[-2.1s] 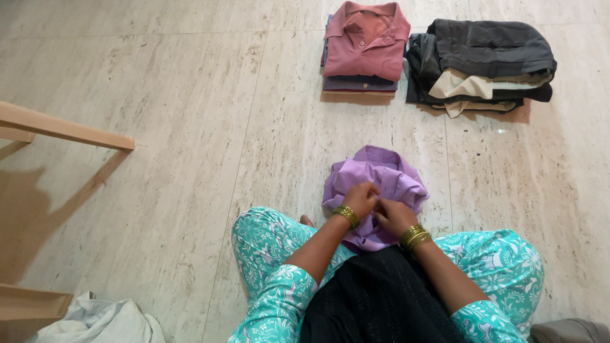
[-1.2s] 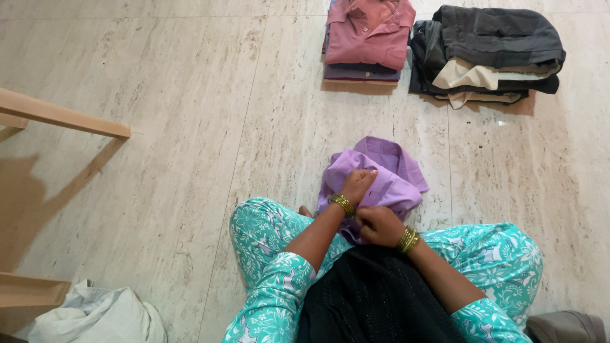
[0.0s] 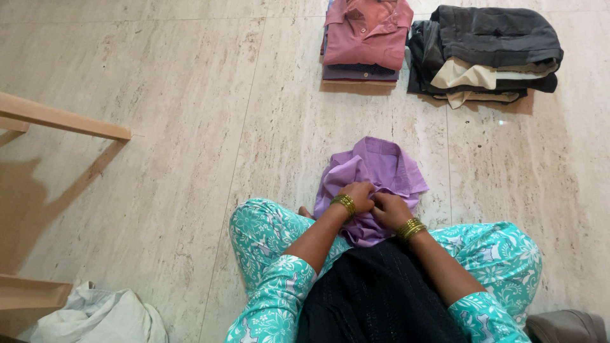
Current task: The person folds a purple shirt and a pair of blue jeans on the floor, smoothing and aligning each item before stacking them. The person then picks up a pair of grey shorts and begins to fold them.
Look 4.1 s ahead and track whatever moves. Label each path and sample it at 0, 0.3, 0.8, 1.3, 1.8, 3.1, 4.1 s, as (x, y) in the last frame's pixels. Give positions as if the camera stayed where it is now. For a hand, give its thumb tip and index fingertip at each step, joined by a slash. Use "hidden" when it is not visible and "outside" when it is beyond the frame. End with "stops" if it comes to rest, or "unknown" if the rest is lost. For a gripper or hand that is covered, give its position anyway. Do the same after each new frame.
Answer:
left hand: (373, 199)/(375, 191) (370, 194)/(372, 195) (371, 193)/(371, 194) (370, 193)/(371, 193) (374, 186)/(373, 185) (380, 182)/(378, 183) (381, 185)/(378, 183)
right hand: (372, 207)/(371, 201) (371, 209)/(375, 207) (371, 208)/(374, 206) (371, 208)/(374, 207) (375, 198)/(377, 197) (383, 185)/(387, 187) (381, 188)/(385, 188)

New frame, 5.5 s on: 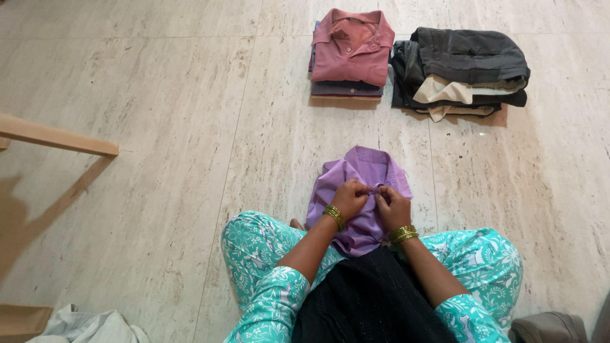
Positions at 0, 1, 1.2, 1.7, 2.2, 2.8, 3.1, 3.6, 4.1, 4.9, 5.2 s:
purple shirt: (360, 197) (374, 192) (376, 195) (540, 165) (587, 300) stops
pink polo shirt: (352, 48) (352, 48) (352, 48) (352, 48) (352, 48) (352, 48) (352, 48) (352, 48) (352, 48) (349, 51) (347, 66)
stack of folded blue shirts: (347, 89) (347, 89) (347, 89) (347, 89) (347, 89) (347, 89) (347, 89) (347, 89) (348, 90) (346, 92) (349, 106)
left hand: (365, 195)/(368, 190) (348, 198)/(342, 185) (358, 217)/(353, 210) (341, 178)/(343, 174) (345, 182)/(346, 179) (335, 149)/(333, 142) (334, 120)/(336, 115) (342, 124)/(342, 112) (340, 106)/(338, 107) (330, 99)/(338, 103) (333, 118)/(337, 120)
right hand: (377, 195)/(380, 189) (352, 231)/(362, 184) (356, 227)/(360, 197) (549, 186)/(553, 171) (555, 206)/(521, 191) (387, 233)/(396, 187) (386, 236)/(394, 188) (384, 234)/(392, 186) stops

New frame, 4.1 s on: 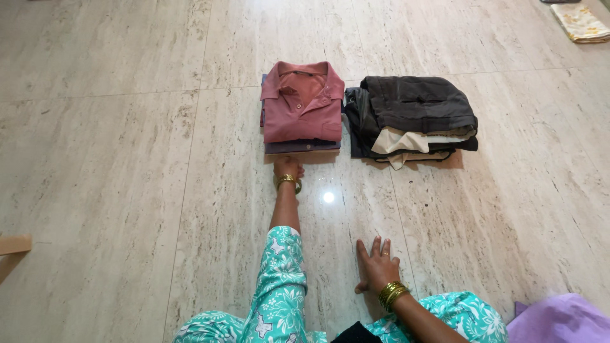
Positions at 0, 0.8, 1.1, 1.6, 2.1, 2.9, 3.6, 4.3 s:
pink polo shirt: (302, 103) (299, 103) (299, 117) (292, 162) (288, 184) (287, 186) (361, 261) (398, 250)
stack of folded blue shirts: (302, 146) (300, 145) (305, 158) (293, 209) (290, 234) stops
left hand: (296, 157)/(294, 157) (284, 150)/(293, 153) (290, 169)/(294, 171) (275, 214)/(286, 218) (252, 207)/(250, 208) (286, 214)/(281, 210) (398, 321)/(399, 319) (335, 254)/(330, 251)
right hand: (358, 295)/(359, 240) (360, 297)/(360, 239) (358, 295)/(359, 237) (353, 287)/(356, 233) (350, 288)/(353, 235) (353, 274)/(355, 235) (386, 269)/(404, 277) (452, 247)/(438, 246)

